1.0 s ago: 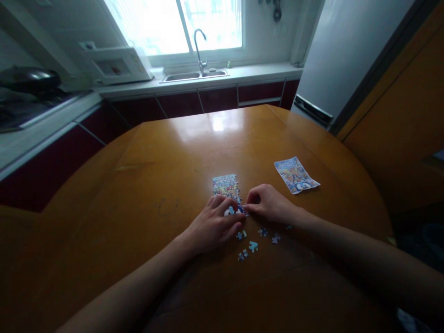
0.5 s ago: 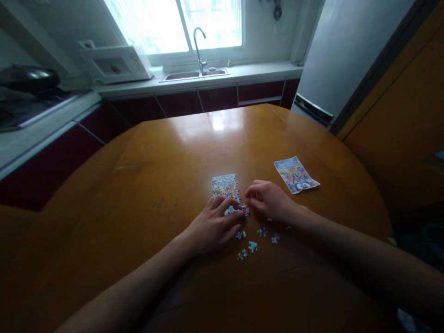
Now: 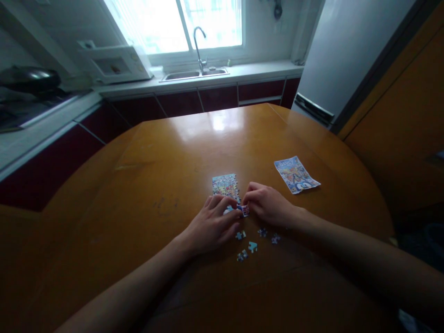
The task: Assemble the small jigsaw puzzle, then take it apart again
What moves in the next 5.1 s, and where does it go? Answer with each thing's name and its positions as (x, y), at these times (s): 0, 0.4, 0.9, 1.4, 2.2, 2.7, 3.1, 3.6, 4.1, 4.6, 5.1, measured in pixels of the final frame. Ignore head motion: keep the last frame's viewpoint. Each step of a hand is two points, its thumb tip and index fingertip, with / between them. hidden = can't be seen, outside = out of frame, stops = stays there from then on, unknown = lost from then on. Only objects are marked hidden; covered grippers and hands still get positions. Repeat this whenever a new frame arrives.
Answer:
lavender patterned puzzle piece: (275, 239) (275, 239) (275, 239) (275, 240) (256, 212) (246, 204) stops
left hand: (237, 223)/(243, 215) (234, 215)/(239, 213) (233, 215)/(238, 214) (234, 215)/(238, 214) (234, 212)/(237, 212) (233, 213)/(236, 213) (236, 217)/(244, 205) stops
right hand: (250, 203)/(244, 209) (247, 207)/(244, 213) (268, 198)/(261, 201) (281, 241)/(276, 244) (262, 214)/(261, 214) (249, 205)/(248, 204) (255, 203)/(249, 208) (255, 202)/(248, 207) (254, 201)/(249, 207) stops

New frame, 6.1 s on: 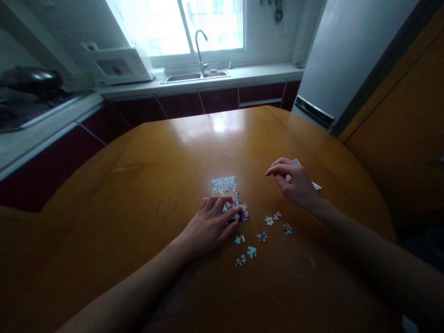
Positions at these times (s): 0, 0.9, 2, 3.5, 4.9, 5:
dark multicolored puzzle piece: (287, 229) (287, 229) (287, 229) (254, 199) (242, 201) (243, 202)
left hand: (236, 222)/(244, 209) (234, 221)/(242, 209) (232, 217)/(239, 207) (231, 214)/(237, 203) stops
right hand: (274, 174)/(267, 178) (256, 201)/(245, 205) (280, 205)/(279, 204) (258, 200)/(258, 200) (251, 196)/(245, 200) (249, 198)/(243, 202)

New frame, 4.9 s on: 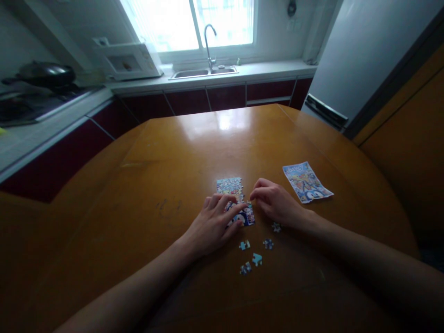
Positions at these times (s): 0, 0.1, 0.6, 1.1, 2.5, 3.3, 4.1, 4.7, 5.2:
pink and orange puzzle piece: (286, 223) (286, 223) (286, 223) (286, 223) (285, 220) (247, 197) stops
left hand: (240, 220)/(247, 206) (239, 219)/(245, 206) (237, 218)/(243, 206) (237, 217)/(242, 208) (236, 217)/(242, 209) (233, 200)/(242, 194) (238, 208)/(247, 202) (237, 208)/(246, 202) (235, 206)/(243, 197)
right hand: (257, 199)/(251, 203) (256, 201)/(249, 205) (253, 203)/(247, 207) (279, 181)/(272, 184) (292, 221)/(292, 225) (252, 197)/(253, 199) (251, 201)/(250, 202) (257, 196)/(250, 200) (256, 194)/(251, 199)

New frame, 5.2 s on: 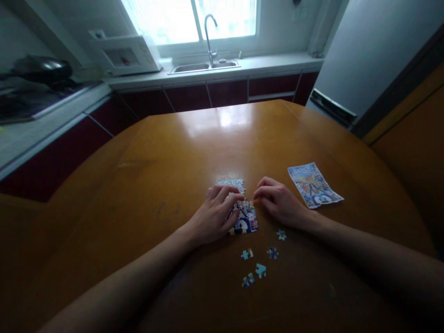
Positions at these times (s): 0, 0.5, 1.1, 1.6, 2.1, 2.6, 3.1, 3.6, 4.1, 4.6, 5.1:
blue patterned puzzle piece: (273, 253) (273, 253) (273, 253) (273, 253) (273, 253) (273, 253) (273, 253) (260, 223) (250, 199) stops
right hand: (260, 198)/(255, 204) (258, 202)/(253, 208) (256, 202)/(252, 208) (256, 202)/(252, 208) (257, 201)/(252, 207) (261, 201)/(253, 205) (277, 250)/(276, 258) (264, 228)/(261, 230) (254, 201)/(252, 201) (255, 199)/(251, 203) (258, 195)/(252, 198)

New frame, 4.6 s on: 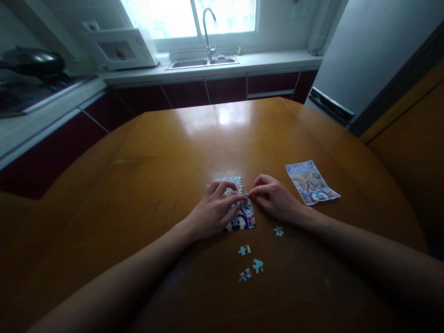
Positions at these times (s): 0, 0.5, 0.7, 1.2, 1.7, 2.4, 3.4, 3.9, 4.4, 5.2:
teal and white patterned puzzle piece: (246, 275) (246, 275) (246, 275) (246, 275) (246, 275) (245, 276) (249, 195) (247, 192) stops
left hand: (238, 207)/(246, 200) (237, 204)/(243, 194) (238, 206)/(246, 198) (238, 205)/(246, 196) (236, 204)/(246, 194) (234, 198)/(241, 190) (236, 203)/(243, 194) (238, 206)/(247, 196) (236, 203)/(245, 193) (239, 204)/(246, 192)
right hand: (253, 196)/(248, 200) (256, 192)/(250, 195) (255, 194)/(249, 197) (254, 194)/(247, 198) (254, 194)/(247, 197) (253, 278)/(255, 269) (252, 196)/(253, 196) (256, 197)/(249, 199) (255, 196)/(246, 195) (254, 193)/(247, 193)

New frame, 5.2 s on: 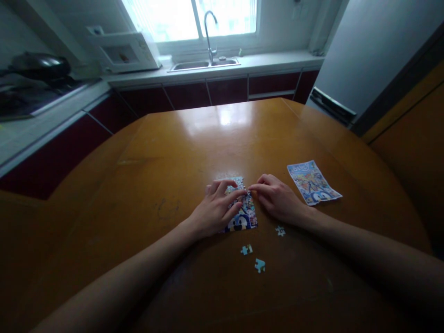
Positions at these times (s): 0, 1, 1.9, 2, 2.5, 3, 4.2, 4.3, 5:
pale star-shaped puzzle piece: (280, 230) (280, 230) (271, 223) (263, 209) (254, 195) (248, 189) (247, 186) stops
left hand: (242, 204)/(248, 192) (240, 204)/(247, 193) (239, 202)/(244, 189) (239, 202)/(244, 190) (241, 204)/(247, 196) (239, 201)/(248, 191) (239, 198)/(244, 187) stops
right hand: (256, 194)/(248, 193) (256, 192)/(248, 194) (281, 224)/(283, 224) (269, 214)/(273, 213) (257, 198)/(253, 200) (256, 197)/(249, 196) (255, 192)/(247, 188) (254, 193)/(247, 189) (256, 226)/(257, 231)

